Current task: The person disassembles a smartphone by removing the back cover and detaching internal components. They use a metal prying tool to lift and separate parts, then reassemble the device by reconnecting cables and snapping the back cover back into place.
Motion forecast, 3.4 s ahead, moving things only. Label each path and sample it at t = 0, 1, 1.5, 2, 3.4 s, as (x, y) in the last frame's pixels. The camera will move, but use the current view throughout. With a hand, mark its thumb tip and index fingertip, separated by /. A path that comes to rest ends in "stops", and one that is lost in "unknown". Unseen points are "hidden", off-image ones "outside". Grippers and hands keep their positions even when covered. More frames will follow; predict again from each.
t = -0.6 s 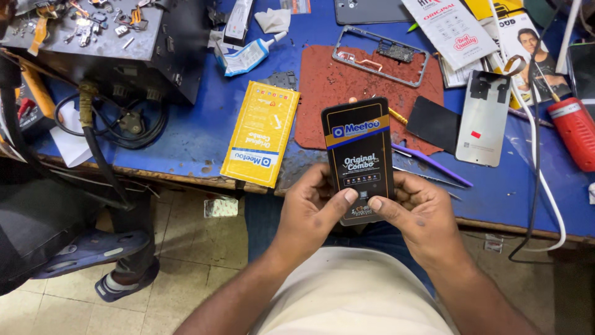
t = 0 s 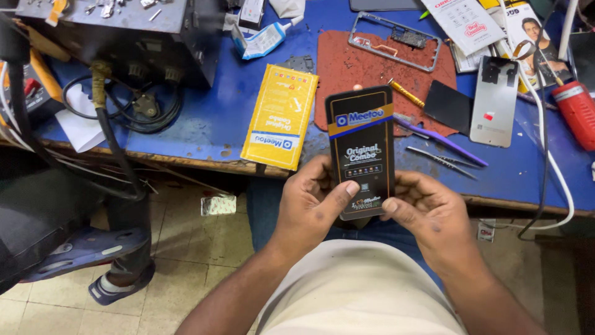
black Meetoo replacement phone screen: (362, 153) (324, 162) (281, 141) (338, 117) (452, 1)
left hand: (355, 187)/(353, 174) (291, 262)/(288, 217) (199, 172)/(272, 144) (293, 102)/(361, 98) outside/(466, 5)
right hand: (389, 204)/(384, 178) (339, 221)/(341, 200) (314, 186)/(315, 170) (367, 164)/(357, 141) (459, 156)/(467, 143)

